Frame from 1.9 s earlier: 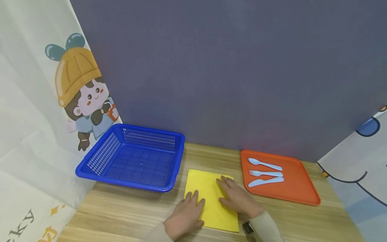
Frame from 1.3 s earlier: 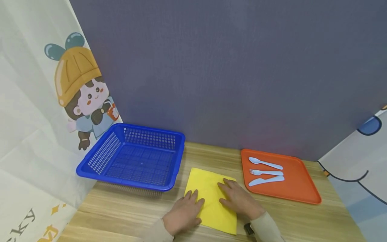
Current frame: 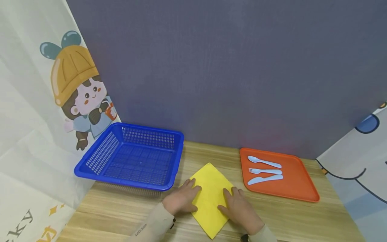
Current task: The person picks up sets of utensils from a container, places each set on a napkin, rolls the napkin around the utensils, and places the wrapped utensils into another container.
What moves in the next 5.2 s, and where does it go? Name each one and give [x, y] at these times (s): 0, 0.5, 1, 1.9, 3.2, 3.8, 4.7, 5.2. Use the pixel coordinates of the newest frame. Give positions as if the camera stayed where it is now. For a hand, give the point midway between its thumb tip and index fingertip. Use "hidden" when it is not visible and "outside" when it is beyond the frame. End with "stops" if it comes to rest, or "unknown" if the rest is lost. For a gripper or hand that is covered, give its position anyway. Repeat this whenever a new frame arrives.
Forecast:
light blue plastic knife: [265, 179] [265, 179] [265, 179] [264, 179] [242, 174] [215, 177] [207, 177] [206, 177]
left hand: [200, 202] [200, 201] [205, 198] [252, 197] [212, 201] [198, 202] stops
right hand: [223, 201] [223, 202] [230, 195] [269, 179] [247, 182] [217, 181] [209, 180] [208, 180]

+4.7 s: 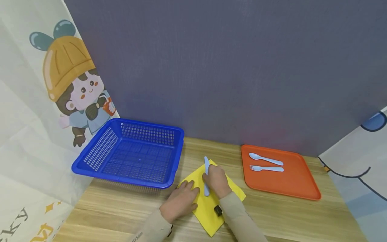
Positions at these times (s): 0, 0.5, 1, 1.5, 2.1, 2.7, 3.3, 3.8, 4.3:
light blue plastic fork: [267, 169] [267, 169] [267, 169] [267, 169] [266, 167] [263, 164] [241, 168] [218, 173] [210, 174]
left hand: [198, 201] [198, 201] [202, 198] [238, 195] [253, 196] [253, 196] [219, 189] [202, 192] [201, 193]
right hand: [209, 178] [209, 178] [213, 176] [251, 170] [269, 170] [266, 166] [242, 171] [221, 175] [214, 177]

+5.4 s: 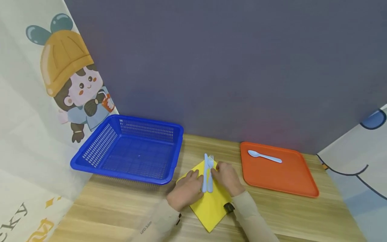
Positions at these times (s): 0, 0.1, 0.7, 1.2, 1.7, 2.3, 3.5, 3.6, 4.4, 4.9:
light blue plastic fork: [210, 173] [217, 169] stops
light blue plastic spoon: [265, 157] [265, 157] [260, 155] [261, 155] [260, 154] [237, 165] [217, 173] [217, 173] [221, 170] [221, 170]
left hand: [204, 187] [210, 187] [250, 196] [253, 194] [252, 195] [219, 185] [197, 195] [197, 195] [196, 205] [194, 206]
right hand: [217, 172] [222, 171] [261, 159] [264, 158] [263, 157] [238, 167] [217, 173] [217, 173] [227, 188] [226, 211]

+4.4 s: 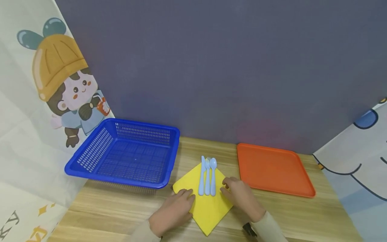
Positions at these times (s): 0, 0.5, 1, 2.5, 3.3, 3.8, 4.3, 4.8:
yellow napkin: [207, 194] [207, 194] [207, 193] [207, 183] [210, 181] [209, 178] stops
left hand: [193, 208] [191, 209] [191, 208] [185, 185] [205, 187] [214, 194] stops
right hand: [224, 190] [223, 213] [222, 206] [228, 193] [227, 190] [226, 191] [229, 188] [229, 189]

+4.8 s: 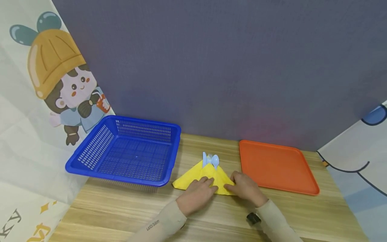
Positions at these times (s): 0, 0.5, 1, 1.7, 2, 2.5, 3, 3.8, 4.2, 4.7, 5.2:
yellow napkin: [209, 177] [210, 177] [205, 175] [204, 175] [204, 177] [202, 177] stops
left hand: [216, 193] [217, 193] [217, 195] [211, 194] [204, 193] [200, 191] [194, 183] [191, 179] [191, 181] [191, 178] [193, 186]
right hand: [231, 187] [231, 190] [219, 182] [218, 180] [214, 186] [208, 187] [204, 187] stops

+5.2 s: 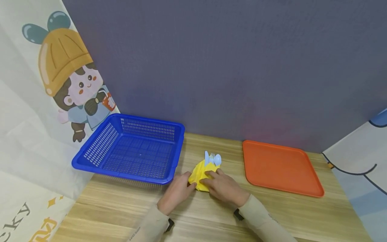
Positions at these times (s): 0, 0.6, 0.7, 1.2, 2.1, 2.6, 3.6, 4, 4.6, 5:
yellow napkin: [203, 175] [208, 176] [209, 176] [211, 176] [211, 175] [212, 176] stops
left hand: [196, 185] [205, 184] [207, 183] [213, 186] [215, 193] [209, 188] [209, 182] [210, 185] [211, 186] [214, 186]
right hand: [206, 186] [209, 184] [209, 183] [216, 179] [218, 180] [218, 187] [221, 188] stops

